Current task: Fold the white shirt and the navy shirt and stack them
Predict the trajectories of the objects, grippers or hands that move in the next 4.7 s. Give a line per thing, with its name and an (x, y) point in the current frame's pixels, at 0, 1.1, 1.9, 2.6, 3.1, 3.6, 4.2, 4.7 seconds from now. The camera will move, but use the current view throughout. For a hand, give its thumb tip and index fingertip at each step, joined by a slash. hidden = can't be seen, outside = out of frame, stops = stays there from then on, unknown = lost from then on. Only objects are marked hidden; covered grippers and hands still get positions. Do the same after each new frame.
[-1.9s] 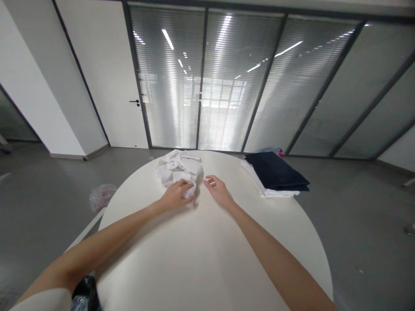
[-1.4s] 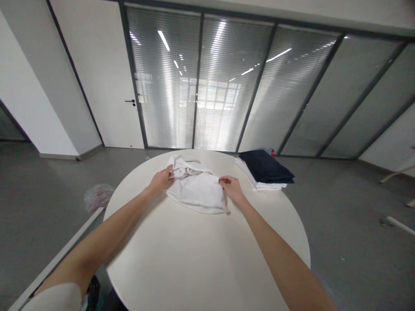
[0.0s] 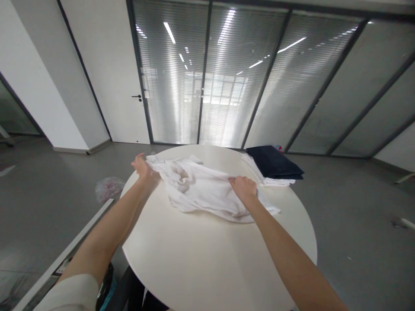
white button-up shirt: (200, 187) (208, 186) (202, 181) (206, 183) (190, 189) (194, 210) (191, 197) (184, 199)
left hand: (147, 152)/(153, 155) (194, 178)/(195, 173) (209, 207)/(216, 203) (174, 165)/(172, 173) (151, 210)/(153, 216) (186, 206)/(192, 195) (167, 177)/(172, 178) (201, 245)/(207, 222)
right hand: (231, 179)/(236, 181) (227, 176)/(239, 163) (221, 177)/(223, 179) (241, 169)/(243, 174) (252, 168)/(251, 166) (266, 194)/(259, 194) (270, 210)/(259, 209) (259, 213)/(250, 206)

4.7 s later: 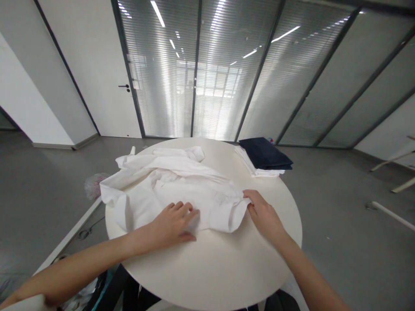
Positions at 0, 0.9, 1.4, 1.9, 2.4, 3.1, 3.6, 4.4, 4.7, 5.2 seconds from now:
white button-up shirt: (176, 192) (179, 192) (180, 191) (192, 174) (197, 173) (206, 172) (195, 173) (189, 163) (178, 204) (191, 221)
left hand: (193, 235)/(199, 214) (181, 156)/(174, 157) (171, 138)/(166, 141) unknown
right hand: (250, 202)/(241, 196) (238, 206)/(240, 209) (200, 230)/(199, 214) (249, 194)/(246, 192) (224, 192)/(223, 190) (293, 211)/(287, 212) (225, 180)/(226, 169) (235, 166)/(230, 165) (247, 162)/(239, 162) (206, 197)/(205, 187)

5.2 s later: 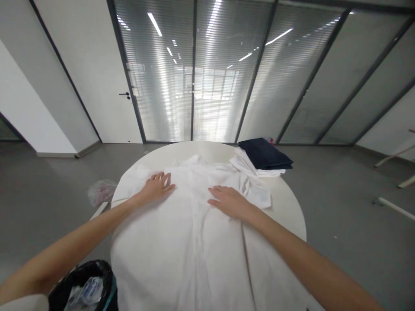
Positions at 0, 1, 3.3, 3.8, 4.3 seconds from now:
white button-up shirt: (195, 225) (195, 204) (189, 223) (186, 228) (186, 226)
left hand: (173, 185)/(170, 175) (193, 159)/(187, 154) (213, 194)/(217, 181) (224, 211)/(233, 197) (199, 178)/(200, 170)
right hand: (208, 200)/(207, 191) (208, 211)/(205, 195) (358, 227)/(344, 234) unknown

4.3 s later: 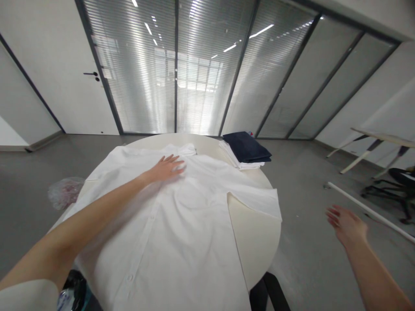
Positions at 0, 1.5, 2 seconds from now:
white button-up shirt: (170, 223) (179, 214) (179, 208)
left hand: (183, 172)/(184, 163) (185, 165)/(183, 155) (189, 151)/(190, 147)

